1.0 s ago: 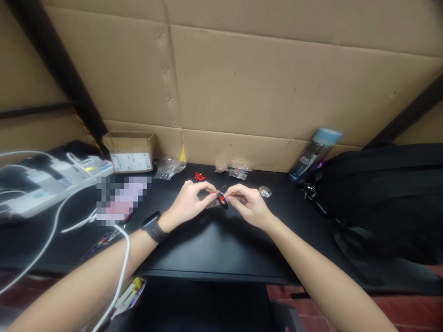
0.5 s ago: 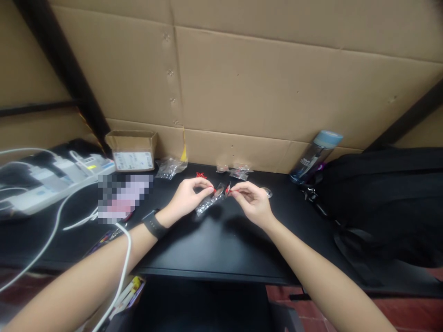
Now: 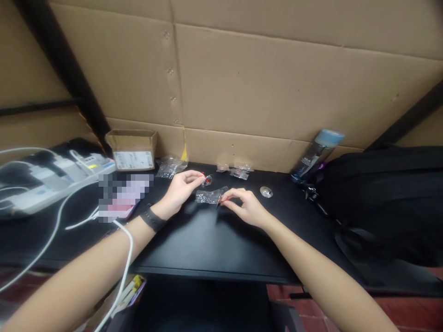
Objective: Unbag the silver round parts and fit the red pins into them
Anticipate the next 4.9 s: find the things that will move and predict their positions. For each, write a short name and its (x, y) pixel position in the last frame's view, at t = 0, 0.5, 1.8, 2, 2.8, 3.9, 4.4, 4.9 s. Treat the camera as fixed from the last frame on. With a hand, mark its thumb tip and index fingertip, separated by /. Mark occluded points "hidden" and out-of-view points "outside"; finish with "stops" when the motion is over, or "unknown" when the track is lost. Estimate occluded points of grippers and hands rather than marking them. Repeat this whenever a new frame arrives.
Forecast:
silver disc with red pin: (208, 181) (212, 188) (215, 195) (218, 193) (222, 193) (221, 198) (226, 187) (218, 197)
small clear plastic bag: (210, 196) (221, 185) (220, 191) (221, 191) (215, 193) (207, 196) (208, 195) (211, 198)
left hand: (206, 178)/(204, 177) (212, 185)/(208, 186) (219, 189)/(210, 193) (219, 190)/(217, 186) (219, 203)/(220, 194) (219, 206)/(217, 173) (209, 202)/(211, 188) (216, 207)/(217, 196)
right hand: (224, 203)/(221, 202) (228, 195)/(228, 196) (219, 199)/(219, 198) (223, 196)/(222, 196) (226, 197)/(226, 195) (223, 205)/(221, 195) (229, 196)/(232, 184) (220, 202)/(224, 185)

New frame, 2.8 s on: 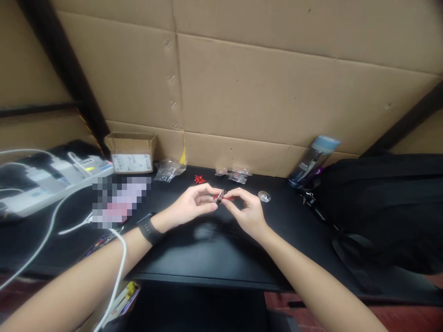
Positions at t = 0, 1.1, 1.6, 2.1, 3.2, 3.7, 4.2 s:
silver disc with red pin: (220, 197) (219, 202) (224, 191) (216, 201) (218, 204) stops
left hand: (217, 207)/(218, 198) (217, 210)/(215, 177) (207, 206)/(210, 192) (213, 211)/(215, 200) (209, 209)/(214, 194) stops
right hand: (224, 201)/(224, 199) (221, 209)/(219, 199) (227, 200)/(230, 188) (218, 206)/(222, 189) (219, 211)/(218, 204) stops

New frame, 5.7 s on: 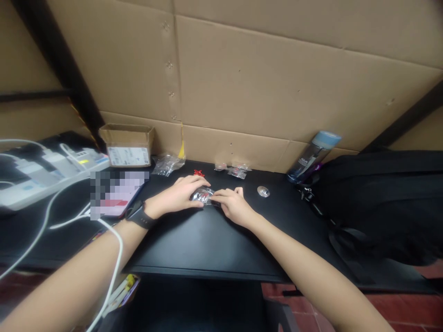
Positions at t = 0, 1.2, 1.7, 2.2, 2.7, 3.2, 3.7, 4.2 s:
silver disc with red pin: (206, 196) (209, 197) (207, 193) (214, 194) (214, 193) stops
small clear plastic bag: (204, 196) (207, 197) (209, 194) (218, 200) (218, 199) (218, 197) (217, 198) (218, 195)
left hand: (204, 205)/(210, 186) (200, 200)/(208, 191) (201, 197)/(210, 189) (203, 204)/(218, 193) (204, 205)/(219, 192) (206, 203)/(217, 191) (211, 206)/(217, 189) (210, 202)/(210, 203)
right hand: (221, 201)/(209, 201) (231, 207)/(214, 204) (230, 208)/(210, 196) (235, 209)/(215, 196) (231, 212)/(213, 193) (232, 204)/(219, 197) (226, 201)/(222, 198) (228, 202)/(226, 203)

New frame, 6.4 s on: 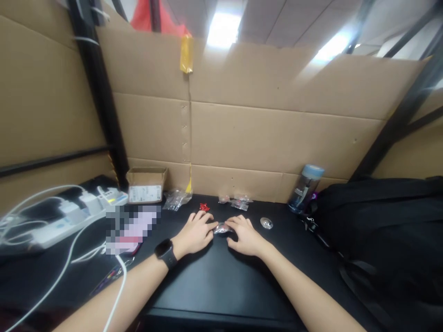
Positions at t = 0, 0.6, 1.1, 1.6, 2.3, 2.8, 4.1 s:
silver disc with red pin: (222, 229) (221, 227) (219, 232) (222, 226) (220, 224) (225, 197) (225, 198)
small clear plastic bag: (222, 229) (218, 227) (218, 232) (221, 226) (220, 224) (224, 197) (224, 198)
right hand: (229, 239)/(224, 225) (228, 235)/(222, 221) (229, 235)/(219, 227) (230, 229)/(221, 228) (226, 227)/(220, 225) (231, 198)/(228, 196) (267, 227)/(262, 214)

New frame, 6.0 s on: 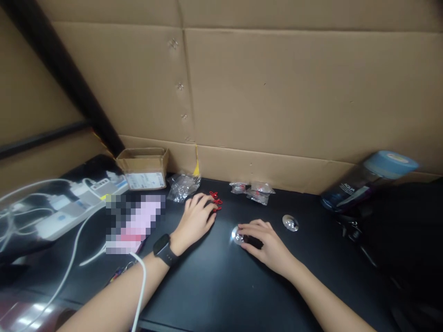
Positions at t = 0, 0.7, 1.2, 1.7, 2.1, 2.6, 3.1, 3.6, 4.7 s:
small red pin: (217, 207) (226, 220) (228, 226) (238, 233) (238, 235) (239, 235) hidden hidden (244, 236)
left hand: (214, 213)/(218, 208) (223, 220)/(227, 219) (229, 227)/(228, 228) (237, 235)/(237, 238) (234, 235)/(235, 239) (238, 236)/(239, 237) (239, 240)/(240, 240) (241, 240)/(241, 240) (242, 238)/(242, 239)
right hand: (242, 244)/(237, 234) (242, 250)/(236, 229) (246, 234)/(240, 225) (244, 233)/(238, 223) (240, 248)/(235, 225) (238, 251)/(240, 224) (238, 253)/(240, 228) (236, 255)/(240, 229) (240, 257)/(244, 229)

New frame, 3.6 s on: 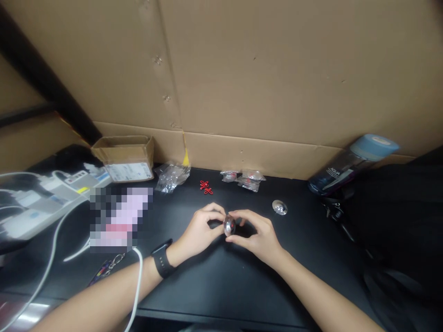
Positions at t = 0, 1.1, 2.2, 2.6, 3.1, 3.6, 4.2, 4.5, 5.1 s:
silver round disc: (229, 226) (231, 224) (231, 223) (231, 225) (231, 222) (231, 225) (233, 219) (240, 215) (239, 220)
small red pin: hidden (234, 223) (234, 223) (234, 224) (231, 223) (227, 224) (238, 220) (243, 215) (238, 220)
left hand: (231, 226)/(232, 226) (233, 224)/(232, 225) (233, 224)/(234, 231) (231, 223)/(232, 226) (233, 235)/(233, 210) (232, 236)/(235, 221) (229, 235)/(235, 214) (225, 234)/(236, 218) (226, 243)/(241, 228)
right hand: (227, 241)/(230, 216) (230, 242)/(234, 216) (231, 240)/(235, 216) (229, 242)/(234, 217) (232, 240)/(235, 222) (236, 223)/(232, 225) (244, 217)/(242, 220) (247, 212)/(247, 216) (268, 209)/(263, 202)

